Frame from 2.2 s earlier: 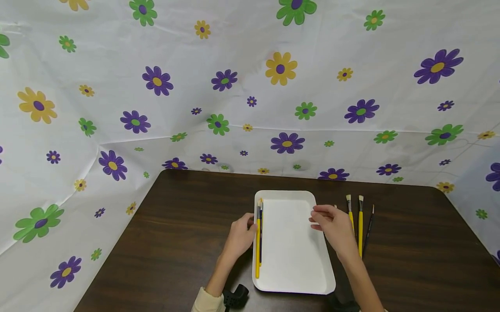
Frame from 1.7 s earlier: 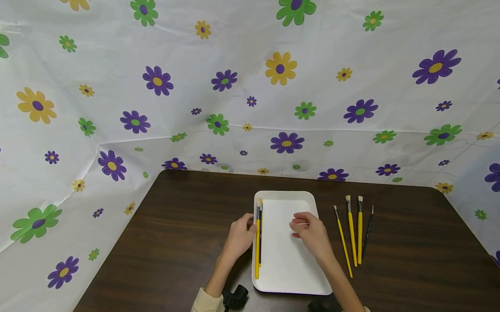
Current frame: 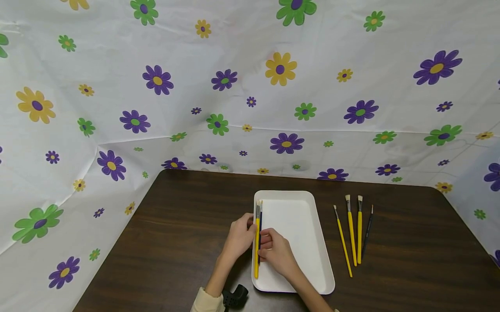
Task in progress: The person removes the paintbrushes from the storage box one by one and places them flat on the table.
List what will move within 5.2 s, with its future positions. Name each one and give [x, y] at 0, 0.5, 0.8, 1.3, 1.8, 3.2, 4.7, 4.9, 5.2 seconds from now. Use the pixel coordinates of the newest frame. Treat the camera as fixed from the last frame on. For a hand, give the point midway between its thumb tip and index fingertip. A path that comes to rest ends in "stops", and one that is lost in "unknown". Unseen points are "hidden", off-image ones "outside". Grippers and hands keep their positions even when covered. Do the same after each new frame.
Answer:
dark blue paintbrush: [261, 231] [261, 232] [264, 230] [270, 225] [292, 213] [351, 203] [387, 229] [384, 232] [383, 233]
right hand: [261, 245] [263, 244] [266, 244] [273, 241] [294, 227] [346, 214] [387, 245] [386, 248] [383, 251]

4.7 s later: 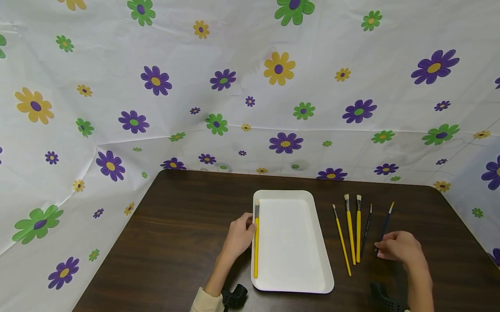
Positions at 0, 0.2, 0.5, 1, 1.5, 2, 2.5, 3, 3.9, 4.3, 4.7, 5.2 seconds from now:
right hand: [385, 245] [384, 248] [382, 250] [385, 241] [372, 217] [341, 209] [304, 218] [279, 234] [261, 243] stops

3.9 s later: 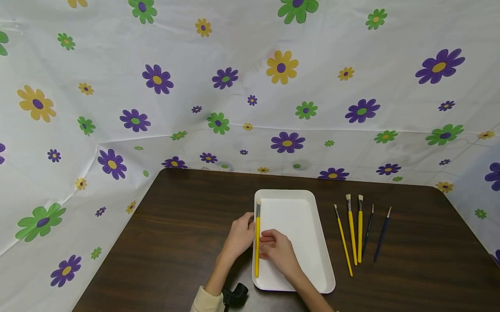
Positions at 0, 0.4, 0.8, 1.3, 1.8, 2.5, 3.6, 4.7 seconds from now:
thick yellow paintbrush: [258, 239] [257, 238] [258, 239] [257, 239] [266, 231] [299, 212] [328, 206] [363, 211]
right hand: [262, 242] [260, 243] [260, 243] [259, 243] [270, 233] [303, 216] [329, 210] [367, 214]

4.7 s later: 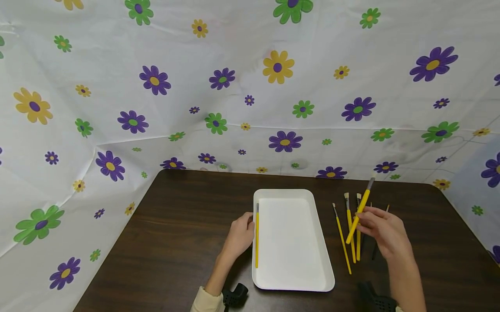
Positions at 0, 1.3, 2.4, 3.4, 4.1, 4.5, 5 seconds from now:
thick yellow paintbrush: [361, 209] [391, 232] [392, 238] stops
right hand: [365, 212] [398, 237] [402, 237] [299, 214] [269, 234] [260, 238] [260, 239]

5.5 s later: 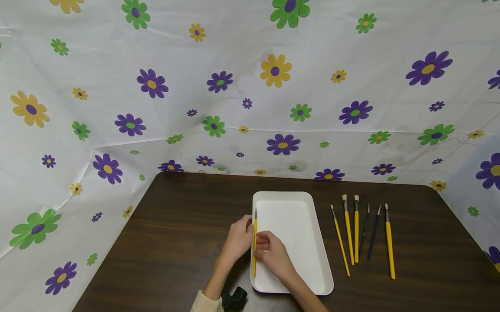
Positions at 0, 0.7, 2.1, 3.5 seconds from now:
thin yellow paintbrush: [255, 242] [256, 245] [278, 225] [356, 218]
right hand: [257, 246] [259, 249] [281, 228] [362, 223]

